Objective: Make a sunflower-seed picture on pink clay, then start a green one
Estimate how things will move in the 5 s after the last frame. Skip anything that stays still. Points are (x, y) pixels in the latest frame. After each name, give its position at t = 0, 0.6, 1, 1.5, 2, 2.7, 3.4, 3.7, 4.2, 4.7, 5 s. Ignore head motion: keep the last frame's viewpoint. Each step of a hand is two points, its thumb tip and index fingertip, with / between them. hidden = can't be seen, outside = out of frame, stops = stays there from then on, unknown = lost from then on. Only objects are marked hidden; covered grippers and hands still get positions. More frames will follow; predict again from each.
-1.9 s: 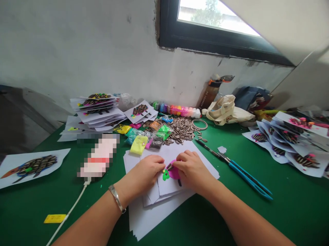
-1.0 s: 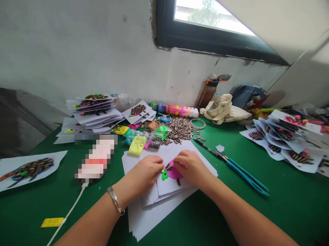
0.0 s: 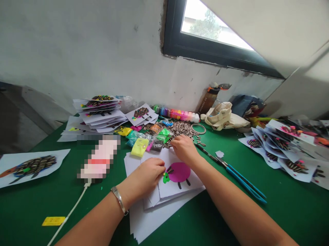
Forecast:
striped sunflower seed: hidden hidden (176, 161) (171, 172) (170, 173) (169, 174) hidden hidden hidden (172, 175) (172, 174)
left hand: (164, 172)/(163, 179) (164, 172)/(163, 180) (164, 172)/(164, 180) (163, 170)/(168, 174) (162, 176)/(166, 182) (164, 180)/(165, 187) (159, 177)/(163, 185) (162, 177)/(165, 183) (161, 177)/(164, 183) (161, 174)/(161, 183) (162, 174)/(163, 182)
right hand: (174, 145)/(173, 148) (166, 147)/(167, 148) (180, 160)/(177, 162) (175, 172)/(170, 175) (173, 173)/(171, 176) (172, 173)/(170, 174) (173, 180)/(168, 180) (174, 177)/(168, 176) (177, 175)/(168, 173) (182, 170)/(176, 173) (178, 172)/(175, 176)

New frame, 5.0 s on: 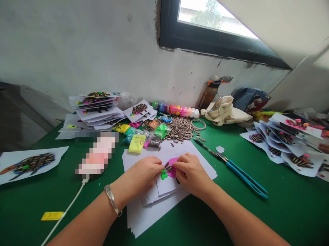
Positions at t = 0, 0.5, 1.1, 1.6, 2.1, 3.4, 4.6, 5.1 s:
left hand: (160, 170)/(161, 178) (159, 172)/(160, 180) (159, 172)/(160, 179) (162, 180)/(162, 178) (162, 182)/(162, 177) (162, 179)/(166, 175) stops
right hand: (176, 168)/(173, 172) (176, 168)/(172, 172) (177, 170)/(174, 175) (180, 150)/(176, 151) (173, 145)/(171, 146) (173, 173)/(168, 174) (171, 179)/(165, 177) (172, 175)/(166, 170)

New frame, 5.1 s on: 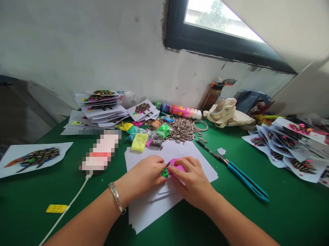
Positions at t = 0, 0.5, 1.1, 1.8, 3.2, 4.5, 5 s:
left hand: (163, 176)/(165, 175) (163, 176)/(164, 176) (162, 167)/(160, 172) (161, 168)/(159, 172) (166, 166)/(166, 170) (165, 170)/(165, 173) (165, 174)/(165, 171)
right hand: (174, 174)/(167, 168) (172, 173)/(167, 166) (183, 150)/(178, 151) (169, 145)/(166, 147) (175, 158)/(170, 161) (178, 156)/(175, 159) (179, 141)/(178, 144)

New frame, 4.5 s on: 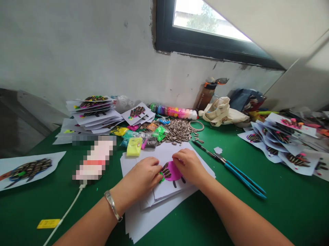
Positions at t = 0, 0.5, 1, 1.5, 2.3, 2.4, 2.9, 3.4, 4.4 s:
striped sunflower seed: hidden hidden (175, 158) (168, 164) (166, 167) stops
left hand: (162, 174)/(162, 177) (162, 179)/(162, 176) (163, 182)/(161, 177) stops
right hand: (175, 159)/(172, 162) (175, 143)/(175, 147) (179, 155)/(175, 158) (176, 166)/(169, 167) (170, 166)/(166, 169) (170, 166)/(166, 168) (172, 165)/(170, 169) (184, 153)/(180, 154) (186, 145)/(184, 146)

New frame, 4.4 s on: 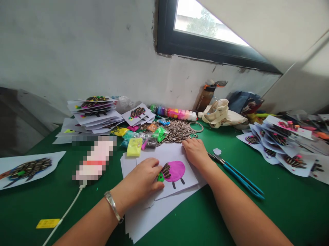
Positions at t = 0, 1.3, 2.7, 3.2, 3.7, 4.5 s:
striped sunflower seed: hidden (176, 163) (172, 169) (171, 170) (169, 171) (169, 172)
right hand: (186, 146)/(184, 147) (180, 165)/(174, 167) (178, 169)/(173, 174) (178, 169)/(171, 172) (174, 168)/(169, 172) (177, 166)/(174, 170)

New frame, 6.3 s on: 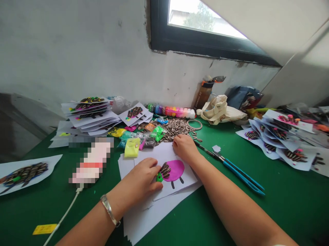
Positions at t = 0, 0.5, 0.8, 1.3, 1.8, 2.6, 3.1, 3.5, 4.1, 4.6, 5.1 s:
striped sunflower seed: hidden hidden hidden (179, 140) (177, 165) (170, 170) (170, 170) (170, 170) stops
right hand: (175, 142)/(175, 144) (178, 142)/(175, 142) (180, 142)/(175, 141) (182, 142)/(178, 143) (182, 166)/(174, 167) (174, 170)/(173, 175) stops

